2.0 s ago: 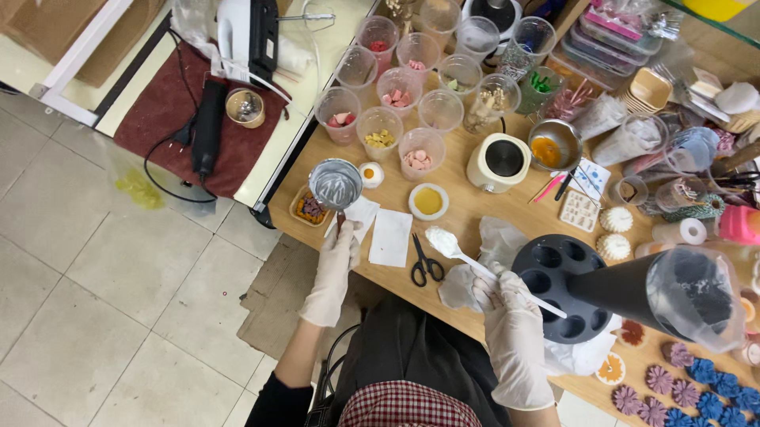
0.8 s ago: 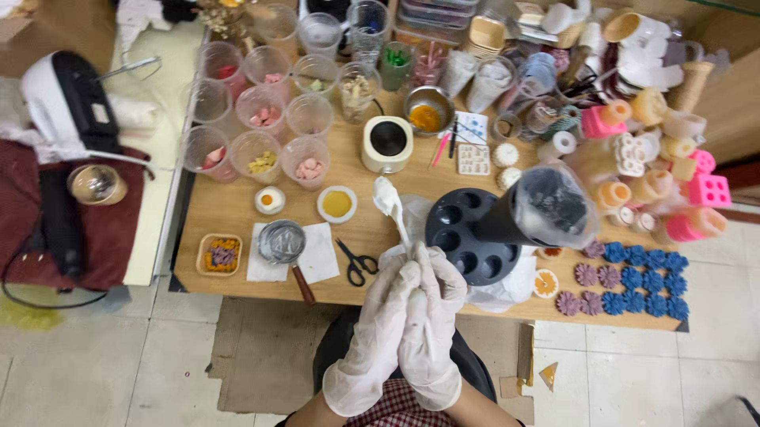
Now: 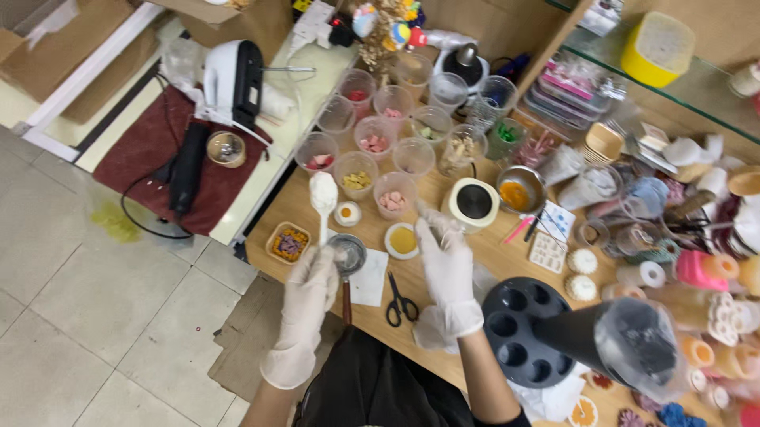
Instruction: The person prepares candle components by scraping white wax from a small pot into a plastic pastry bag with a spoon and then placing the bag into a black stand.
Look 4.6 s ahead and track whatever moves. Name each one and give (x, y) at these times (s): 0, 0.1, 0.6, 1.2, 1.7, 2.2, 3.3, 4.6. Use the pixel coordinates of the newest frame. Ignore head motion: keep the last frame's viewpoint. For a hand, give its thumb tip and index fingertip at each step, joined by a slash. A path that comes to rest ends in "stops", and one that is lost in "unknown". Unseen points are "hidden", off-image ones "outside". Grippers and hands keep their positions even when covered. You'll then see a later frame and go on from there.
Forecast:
white plastic spoon: (323, 211) (323, 210) (293, 226) (281, 184) (392, 125) (671, 213) (729, 296) (709, 298)
long thin metal spoon: hidden hidden hidden (338, 110) (484, 159) outside (715, 355) (671, 346)
left hand: (327, 249)/(341, 255) (325, 247)/(338, 255) (296, 254)/(303, 247) (292, 209)/(299, 210) (348, 172)/(339, 174) (636, 186)/(612, 179) (749, 237)/(735, 209) (700, 258)/(688, 233)
right hand: (419, 225)/(419, 210) (397, 182)/(403, 163) (335, 116)/(351, 113) (354, 86)/(360, 84) outside outside outside outside/(737, 391)

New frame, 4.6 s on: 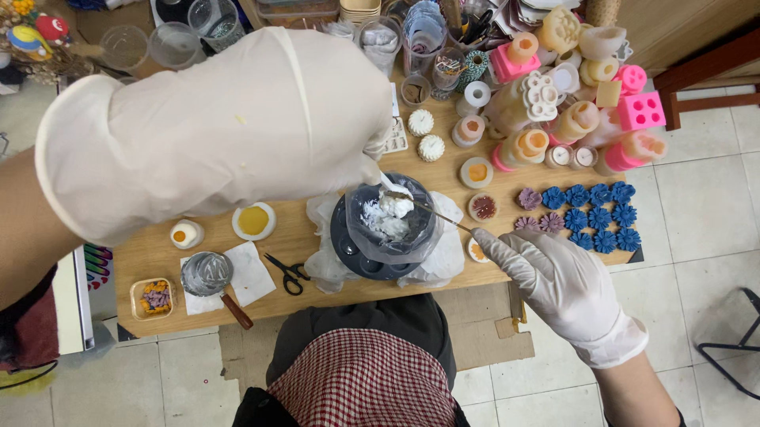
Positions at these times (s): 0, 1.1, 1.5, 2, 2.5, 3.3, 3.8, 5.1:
white plastic spoon: (389, 187) (375, 199) (374, 209) (371, 210) (358, 200) (370, 195) (370, 197) (363, 237)
long thin metal spoon: (439, 216) (449, 232) (450, 231) (454, 230) (472, 217) (444, 210) (445, 215) (464, 227)
left hand: (356, 160)/(338, 142) (299, 235)/(305, 222) (310, 242)/(313, 233) (305, 242)/(304, 238) (312, 214)/(266, 228) (330, 184)/(294, 172) (334, 192)/(287, 169) (292, 266)/(284, 240)
right hand: (518, 271)/(485, 227) (501, 272)/(488, 245) (504, 270)/(489, 241) (504, 266)/(496, 241) (537, 254)/(537, 240) (534, 248)/(510, 213) (524, 257)/(495, 216) (516, 270)/(512, 268)

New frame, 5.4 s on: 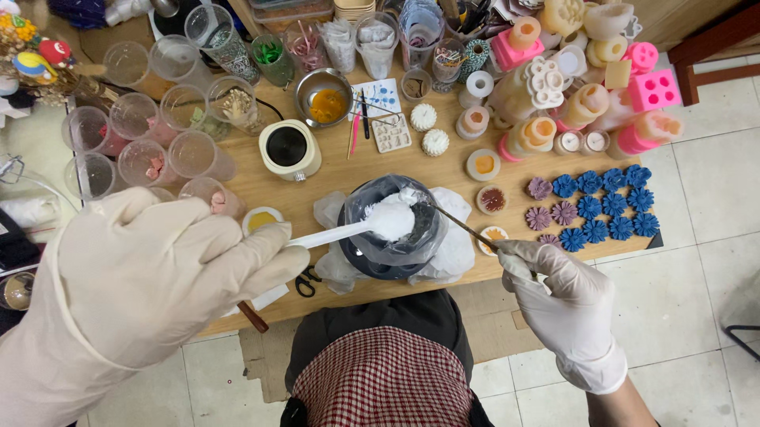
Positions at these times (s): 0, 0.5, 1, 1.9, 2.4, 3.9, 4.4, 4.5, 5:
white plastic spoon: (354, 229) (366, 212) (370, 212) (364, 220) (366, 215) (367, 194) (359, 190) (356, 188) (269, 179)
long thin metal spoon: (461, 224) (463, 229) (461, 229) (462, 233) (466, 228) (465, 240) (459, 239) (460, 236) (448, 212)
left hand: (263, 269)/(271, 225) (306, 250)/(299, 205) (314, 249)/(306, 209) (315, 257)/(299, 231) (296, 253)/(313, 220) (323, 205)/(275, 206) (313, 203)/(273, 202) (309, 201)/(271, 201) (213, 229)/(245, 239)
right hand: (509, 259)/(509, 245) (502, 260)/(503, 247) (500, 260)/(501, 248) (505, 257)/(503, 253) (514, 256)/(509, 250) (509, 281)/(508, 250) (512, 272)/(490, 236) (522, 272)/(494, 234) (517, 246)/(502, 233)

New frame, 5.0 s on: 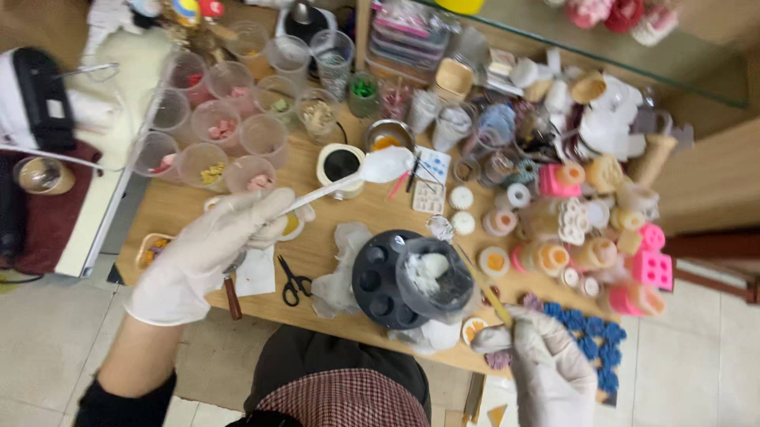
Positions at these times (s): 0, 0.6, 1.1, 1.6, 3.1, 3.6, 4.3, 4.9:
white plastic spoon: (344, 181) (155, 157) (152, 125) (149, 95) stops
long thin metal spoon: (475, 274) (188, 153) hidden hidden hidden hidden hidden hidden
black pastry bag stand: (392, 280) (392, 280) (392, 280) (392, 280) (411, 267) (359, 251) outside outside
clear plastic pastry bag: (433, 278) (433, 278) (433, 278) (433, 278) (475, 250) (402, 223) outside outside
left hand: (286, 201)/(302, 221) (147, 171)/(175, 171) (147, 147)/(184, 160) (159, 188)/(171, 156) (380, 265)/(367, 244) (336, 243)/(327, 225) outside outside
right hand: (525, 328)/(515, 312) (211, 175)/(207, 176) (201, 144)/(207, 139) (504, 283)/(491, 281) (510, 248)/(502, 248) (456, 217)/(450, 215) outside outside

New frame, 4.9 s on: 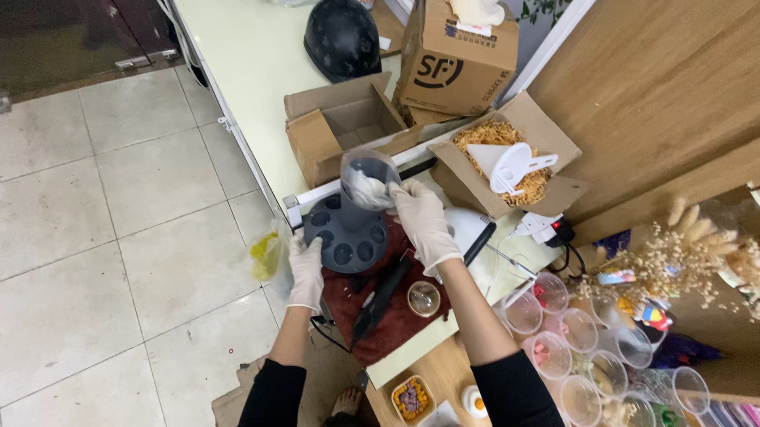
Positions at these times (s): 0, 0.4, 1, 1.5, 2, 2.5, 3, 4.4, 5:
black pastry bag stand: (348, 229) (350, 227) (379, 221) (448, 274) stops
clear plastic pastry bag: (369, 181) (356, 184) (516, 214) outside outside outside outside outside outside
left hand: (320, 238)/(308, 227) (377, 235)/(328, 196) (385, 249)/(355, 224) outside outside outside outside outside outside
right hand: (391, 184)/(391, 196) (374, 181)/(385, 185) (606, 200)/(590, 223) outside outside outside outside outside outside

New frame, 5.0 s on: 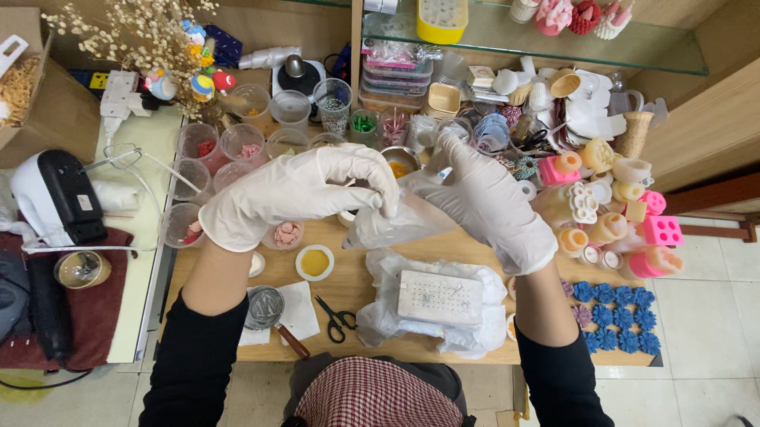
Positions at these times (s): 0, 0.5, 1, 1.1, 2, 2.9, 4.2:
clear plastic pastry bag: (401, 216) (411, 223) (405, 171) (405, 152) (412, 169) (426, 170) (437, 244)
left hand: (373, 204)/(381, 212) (370, 238)/(372, 231) (369, 192)/(363, 103) (375, 230)/(359, 112) (444, 173)/(443, 144) (443, 135)/(474, 127) (452, 210)/(466, 203)
right hand: (420, 190)/(428, 156) (433, 196)/(438, 190) (442, 185)/(444, 187) (444, 170)/(447, 171) (412, 184)/(409, 134) (460, 141)/(431, 122) (568, 122)/(530, 91)

